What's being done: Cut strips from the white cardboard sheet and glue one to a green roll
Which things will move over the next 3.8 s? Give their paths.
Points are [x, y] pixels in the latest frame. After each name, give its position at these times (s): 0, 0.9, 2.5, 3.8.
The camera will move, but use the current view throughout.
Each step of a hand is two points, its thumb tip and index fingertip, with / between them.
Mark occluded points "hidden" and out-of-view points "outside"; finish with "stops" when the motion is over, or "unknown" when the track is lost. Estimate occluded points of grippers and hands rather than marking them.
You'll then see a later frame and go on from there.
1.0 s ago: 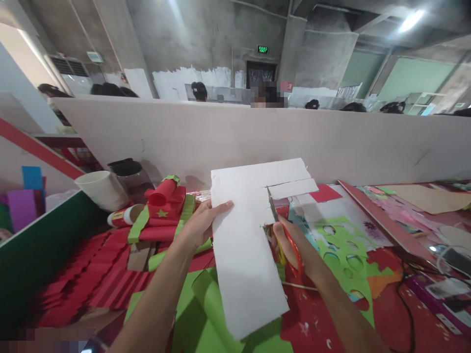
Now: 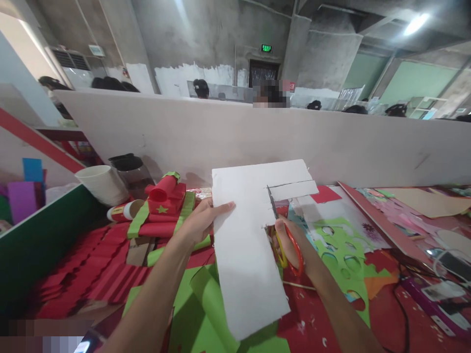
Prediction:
red and yellow scissors: [283, 236] [283, 237] [289, 284] [289, 284]
left hand: [237, 206]/[238, 204] [237, 207]/[239, 206] [235, 207]/[236, 194] [242, 205]/[243, 192]

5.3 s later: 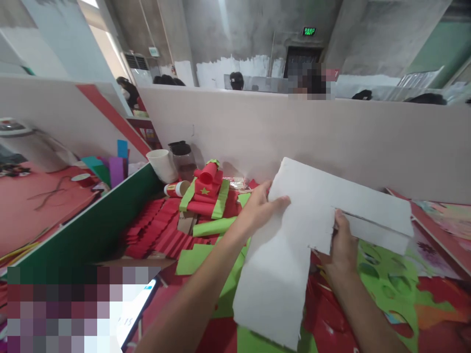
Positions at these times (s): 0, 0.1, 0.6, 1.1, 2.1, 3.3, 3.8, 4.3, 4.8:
white cardboard sheet: [298, 227] [297, 225] [299, 225] [294, 224] [273, 207] [319, 204] [333, 228] [346, 238] [346, 238]
white cardboard strip: [374, 233] [377, 235] [385, 238] [381, 232] [409, 249] [372, 205] [369, 216] [372, 212] [327, 216]
wide green paper roll: hidden hidden hidden hidden hidden [251, 288] [251, 288] [251, 288] [242, 269]
left hand: [292, 198]/[288, 189] [291, 197]/[286, 187] [290, 197]/[285, 187] [285, 198]/[281, 187] [265, 182]/[262, 174] [261, 186]/[264, 177] [244, 232]/[264, 238] [252, 253]/[271, 244] [239, 288]/[251, 269]
right hand: [337, 213]/[334, 208] [337, 212]/[341, 207] [340, 211]/[349, 204] [336, 210]/[328, 203] [343, 214]/[344, 210] [334, 214]/[325, 209] [343, 228]/[334, 226] [360, 225]/[350, 233] [322, 226]/[313, 237]

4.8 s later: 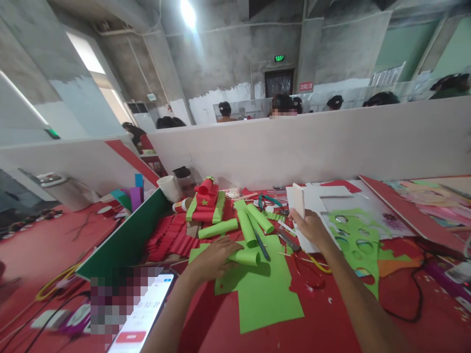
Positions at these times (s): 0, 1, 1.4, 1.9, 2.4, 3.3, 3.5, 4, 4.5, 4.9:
white cardboard strip: [297, 202] [271, 209] [271, 210] [268, 208] [278, 206] [288, 208] [280, 210] [276, 210] [278, 208] [276, 211]
short green paper roll: [219, 228] [220, 235] [214, 228] [212, 242] [185, 257] stops
long green paper roll: [246, 225] [246, 225] [246, 225] [246, 225] [246, 224] [245, 210] [243, 215] [247, 220] [251, 219] [253, 219]
narrow green paper roll: [261, 219] [261, 219] [261, 219] [260, 216] [263, 218] [258, 236] stops
left hand: [236, 267]/[245, 253] [217, 237]/[220, 225] [218, 231]/[218, 217] [212, 242]/[217, 224] [235, 231]/[252, 225] [244, 226]/[247, 207] [238, 232]/[243, 215] [243, 239]/[251, 222] [249, 240]/[257, 214] [253, 241]/[260, 216]
right hand: [292, 210]/[291, 221] [271, 224]/[275, 222] [268, 226]/[274, 221] [271, 222]/[273, 216] [277, 216]/[281, 213] [289, 207]/[282, 211] [281, 212]/[282, 207] [277, 215]/[284, 204] [278, 214]/[289, 201] [289, 207]/[290, 203]

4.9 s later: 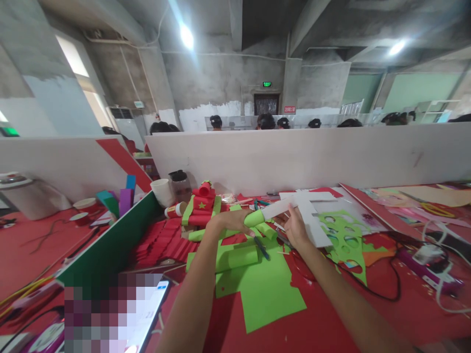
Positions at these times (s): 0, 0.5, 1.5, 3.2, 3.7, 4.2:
white cardboard strip: [274, 210] [268, 213] [278, 213] [284, 195] [275, 192] [252, 204]
long green paper roll: [254, 219] [254, 218] [254, 209] [236, 199] [242, 222] [240, 230]
left hand: [256, 237]/[259, 215] [255, 237]/[259, 214] [245, 217]/[243, 205] [217, 191]/[217, 196] [236, 209]/[236, 205] [257, 199]/[256, 200]
right hand: [287, 205]/[287, 202] [273, 214]/[274, 213] [273, 219]/[272, 216] [300, 203]/[302, 205] [284, 208]/[289, 210] [261, 233]/[265, 231]

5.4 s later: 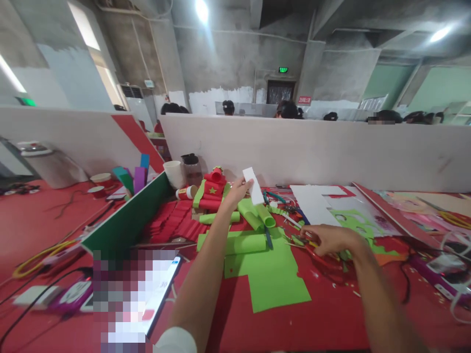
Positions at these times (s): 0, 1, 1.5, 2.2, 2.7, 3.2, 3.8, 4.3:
white cardboard strip: [253, 186] [256, 181] [256, 183] [259, 186] [263, 188] [263, 188] [265, 187] [268, 187]
red and yellow scissors: [321, 255] [269, 219] [272, 221] [273, 223] [275, 222] [274, 222] [276, 223] [279, 222]
left hand: [255, 181]/[255, 182] [254, 175]/[255, 181] [255, 177]/[256, 182] [259, 180]/[260, 185] [262, 181]/[263, 185] [262, 181]/[263, 186] [264, 181]/[265, 185] [268, 182]/[269, 186]
right hand: [321, 254]/[304, 242] [266, 213]/[265, 218] [263, 213]/[263, 216] [265, 215]/[263, 220] [267, 212]/[267, 219] [267, 209]/[266, 216] [270, 207]/[264, 212] [275, 205]/[266, 211]

